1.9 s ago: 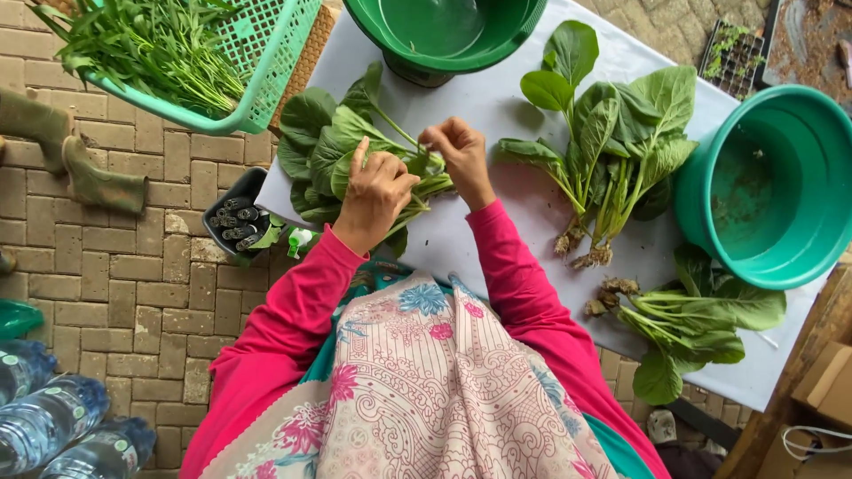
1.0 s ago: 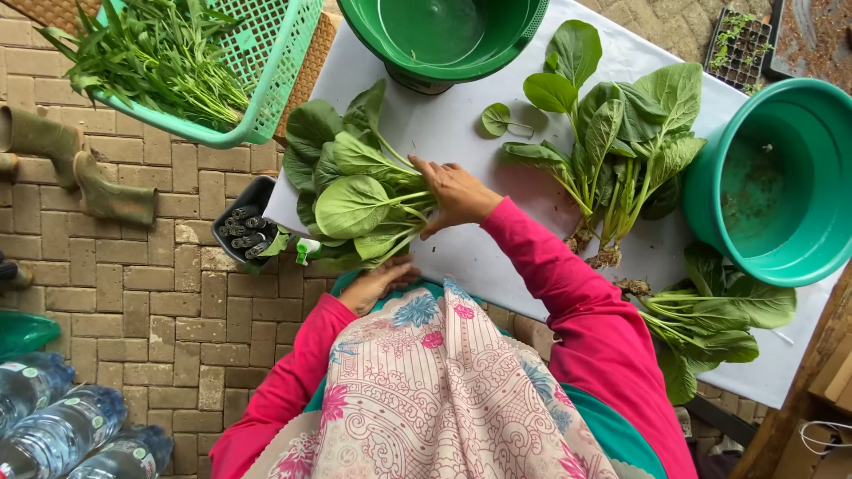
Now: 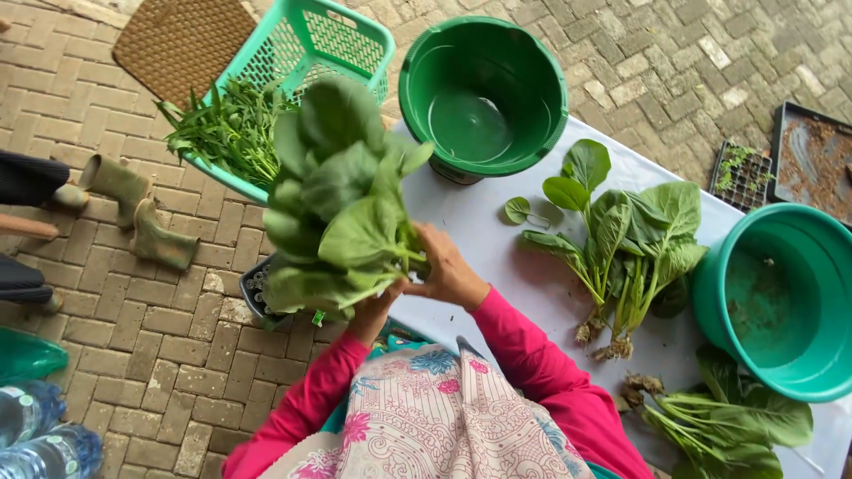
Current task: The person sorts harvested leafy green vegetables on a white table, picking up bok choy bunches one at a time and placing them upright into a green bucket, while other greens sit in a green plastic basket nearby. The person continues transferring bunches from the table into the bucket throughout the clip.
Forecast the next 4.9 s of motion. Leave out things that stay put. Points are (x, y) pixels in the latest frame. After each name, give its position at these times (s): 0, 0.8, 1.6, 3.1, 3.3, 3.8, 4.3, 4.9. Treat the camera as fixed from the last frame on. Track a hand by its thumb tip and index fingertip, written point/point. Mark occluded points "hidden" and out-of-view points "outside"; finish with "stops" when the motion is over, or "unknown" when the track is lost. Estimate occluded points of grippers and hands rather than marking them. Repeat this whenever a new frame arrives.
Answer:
large bunch of bok choy: (339, 206) (524, 23) (505, 78) (539, 80) (541, 87) (560, 83) (578, 97) (707, 204)
broad-leaved bok choy plant: (712, 446) (712, 446) (712, 446) (712, 446) (718, 442) (715, 440) (728, 442) outside
left hand: (403, 282)/(396, 265) (513, 87)/(494, 65) (435, 106)/(430, 114) (492, 86)/(490, 61) (501, 61)/(490, 52) (499, 71)/(490, 38) (494, 58)/(488, 37) (547, 120)/(562, 92)
right hand: (399, 289)/(404, 225) (501, 91)/(532, 75) (583, 198)/(586, 187) (633, 387)/(627, 392) (648, 398)/(633, 403) (647, 398)/(642, 403) (658, 407)/(657, 413) (713, 470)/(720, 472)

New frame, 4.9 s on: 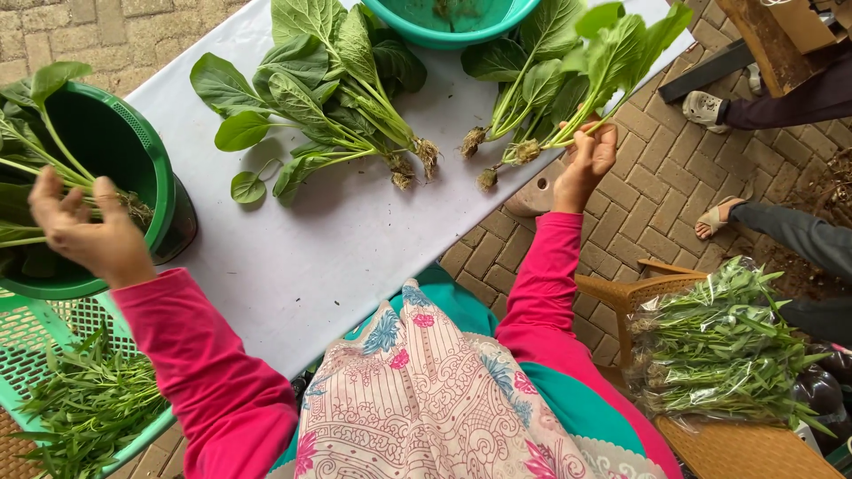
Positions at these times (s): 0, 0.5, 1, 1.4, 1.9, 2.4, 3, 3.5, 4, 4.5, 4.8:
broad-leaved bok choy plant: (610, 73) (417, 118) (303, 186) (315, 196) (463, 97) (483, 87) (468, 98) (473, 126) (499, 99) (510, 72) (510, 72)
long-stemmed bok choy plant: (526, 64) (526, 64) (526, 64) (526, 64) (526, 64) (539, 29) (585, 64) (733, 33) (724, 50) (363, 130) (131, 277)
left hand: (110, 188)/(64, 173) (408, 214)/(399, 164) (372, 222)/(371, 206) (376, 229)/(375, 215) (475, 154)/(475, 142) (481, 137)/(476, 134) (465, 146)/(458, 140) (481, 167)/(470, 151) (508, 158)/(479, 126) (384, 185)/(412, 131) (207, 283)/(210, 235)
right hand: (580, 134)/(584, 128) (456, 194)/(452, 179) (478, 124)/(504, 126) (515, 120)/(535, 112) (485, 120)/(518, 110) (490, 128)/(498, 110) (596, 101)/(582, 95) (686, 85)/(685, 60) (654, 124)/(684, 84) (471, 203)/(454, 156) (333, 267)/(297, 244)

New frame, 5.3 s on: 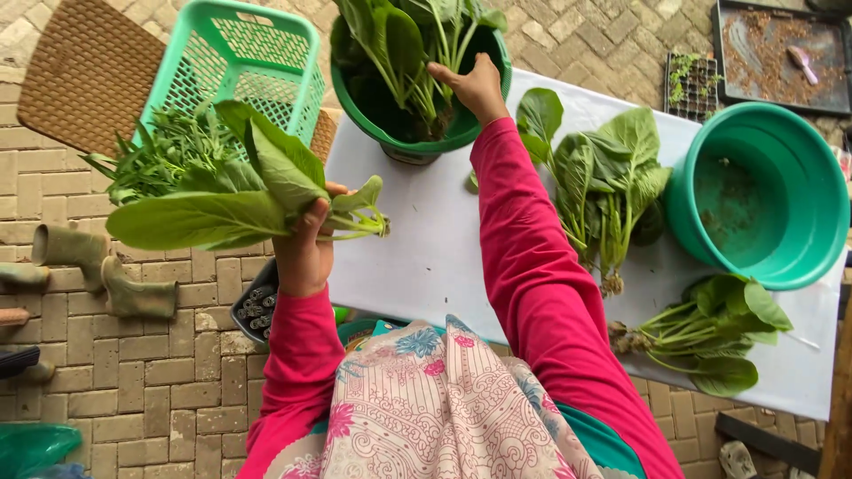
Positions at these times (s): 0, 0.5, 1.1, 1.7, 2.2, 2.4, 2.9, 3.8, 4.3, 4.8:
long-stemmed bok choy plant: (260, 193) (197, 134) outside (440, 28) (442, 50) (442, 50) (437, 35) hidden hidden hidden
long-leaved bok choy plant: (459, 29) (489, 12) (687, 22) (723, 161) (698, 161) (695, 154) (714, 208) (670, 247) (491, 178) (416, 184)
left hand: (322, 207)/(319, 185) (279, 145)/(271, 125) (361, 12)/outside (453, 40)/(443, 44) (368, 78)/(369, 64) (380, 87)/(382, 73) (446, 61)/(434, 69) (497, 38)/(503, 28) (470, 247)/(480, 232) (425, 252)/(423, 236)
right hand: (440, 72)/(473, 59) (474, 26)/(481, 7) (652, 24)/outside (649, 189)/(677, 167) (624, 197)/(647, 177) (619, 197)/(639, 174) (638, 238)/(658, 220) (609, 272)/(623, 252) (496, 266)/(514, 230) (619, 305)/(618, 316)

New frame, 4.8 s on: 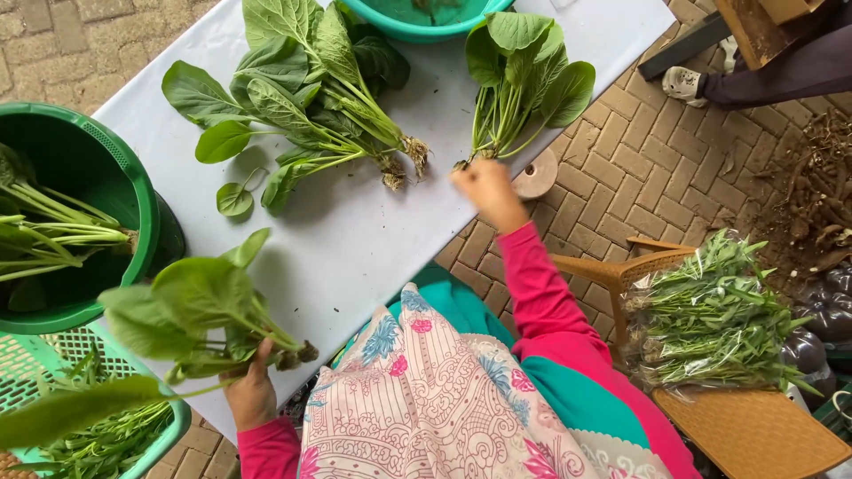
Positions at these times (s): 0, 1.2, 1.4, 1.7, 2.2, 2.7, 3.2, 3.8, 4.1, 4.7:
broad-leaved bok choy plant: (513, 73) (697, 15) outside (97, 8) (71, 158) (58, 209) hidden hidden hidden hidden
long-leaved bok choy plant: (193, 313) (199, 296) (205, 290) (211, 293) (254, 281) (248, 301) stops
small bok choy plant: hidden (525, 73) (525, 73) (525, 73) (525, 73) (525, 73) (525, 73) (541, 71) (599, 70) (706, 66)
slender bok choy plant: hidden (484, 76) (484, 76) (484, 76) (484, 76) (484, 76) (484, 76) (484, 76) (484, 76) (494, 106)
left hand: (266, 341)/(254, 330) (262, 321)/(216, 332) (277, 302)/(202, 323) (287, 316)/(210, 337) (298, 354)/(244, 322) (293, 363)/(229, 339) (246, 363)/(207, 353) (371, 282)/(361, 263) (472, 198)/(456, 152) (481, 158)/(479, 156)
right hand: (453, 176)/(466, 181) (617, 70)/(649, 53) (516, 32)/outside (125, 92)/(106, 44) (70, 165)/(82, 150) (213, 158)/(212, 148) (520, 119)/(534, 117) (512, 118)/(525, 116) (545, 113)/(551, 105) (614, 115)/(626, 95)

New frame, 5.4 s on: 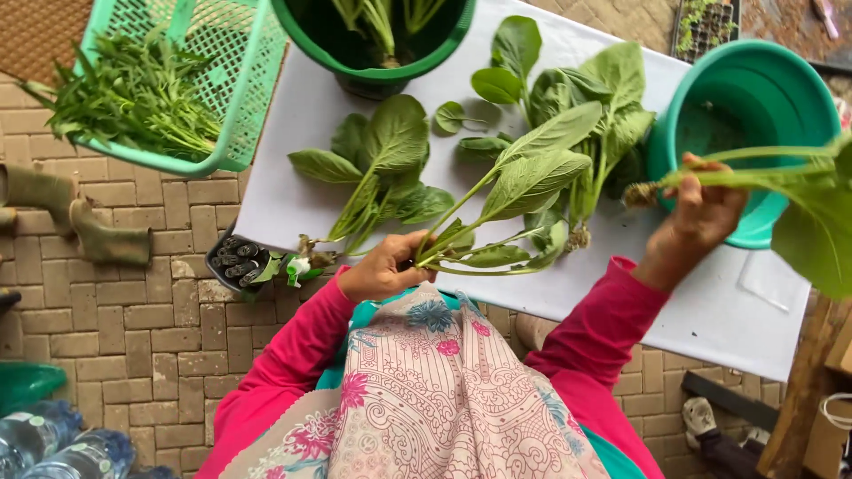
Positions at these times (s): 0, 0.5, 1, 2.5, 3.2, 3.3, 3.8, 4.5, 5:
large bunch of bok choy: (366, 20) (366, 20) (366, 20) (366, 20) (366, 20) (366, 20) (366, 20) outside outside
small bok choy plant: (779, 193) outside outside outside outside outside outside outside outside
slender bok choy plant: (513, 186) (378, 182) (382, 183) (392, 186) stops
left hand: (428, 273)/(445, 253) (329, 232)/(328, 211) (349, 231)/(319, 182) (339, 241)/(312, 200) (339, 242)/(313, 201) (339, 242)/(313, 201) (335, 85)/(317, 51) (378, 6)/outside outside
right hand: (691, 179)/(717, 166) outside (430, 58)/(431, 63) (452, 52)/(448, 52) (425, 34)/(420, 34) (420, 34)/(417, 30) (396, 32)/(416, 11) (392, 39)/(407, 20) (391, 16)/outside

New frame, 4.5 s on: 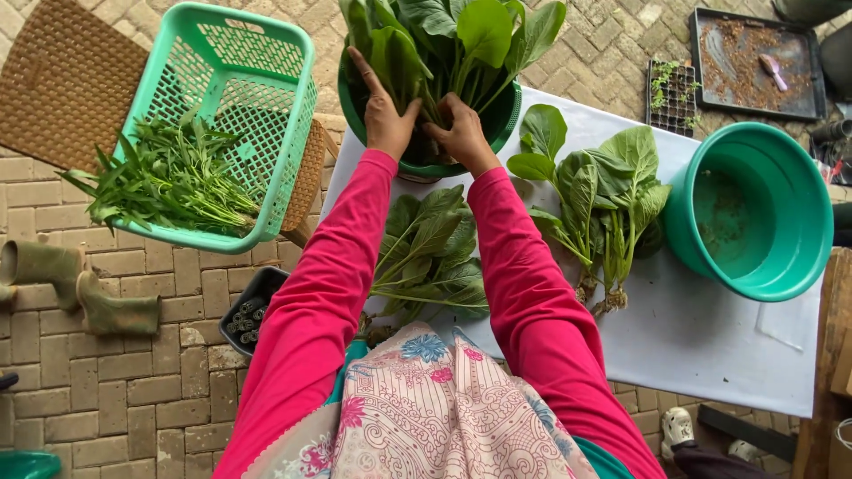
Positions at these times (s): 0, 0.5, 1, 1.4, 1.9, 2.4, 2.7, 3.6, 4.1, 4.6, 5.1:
large bunch of bok choy: (406, 53) (396, 56) (404, 56) (404, 54) (410, 68) (425, 205) stops
long-leaved bok choy plant: (413, 246) (413, 246) (413, 246) (413, 246) (413, 246) (413, 246) (413, 246) (413, 246) (413, 246) (413, 246) (416, 281)
small bok choy plant: (495, 47) (495, 47) (495, 47) (495, 47) (492, 50) (523, 86) (533, 116) (633, 227) (509, 237) (284, 279) (247, 297)
slender bok choy plant: (433, 253) (433, 253) (433, 253) (433, 253) (433, 253) (433, 253) (433, 253) (416, 280) (293, 237) (238, 260) (177, 278)
left hand: (418, 99)/(348, 55) (411, 96)/(333, 67) (412, 107)/(346, 58) (417, 109)/(350, 59) (423, 113)/(357, 60) (382, 164)/(358, 130) (397, 246)/(383, 212) (393, 317)/(384, 295) (336, 314)/(342, 297) (312, 321)/(298, 303) (272, 331)/(254, 318)
right hand: (428, 125)/(442, 108) (431, 108)/(440, 80) (443, 100)/(443, 96) (458, 96)/(466, 94) (455, 103)/(489, 93) (484, 104)/(500, 111) (512, 113)/(517, 111) (560, 260)/(577, 249) (435, 292)/(445, 275) (367, 326)/(357, 303) (390, 321)/(372, 312)

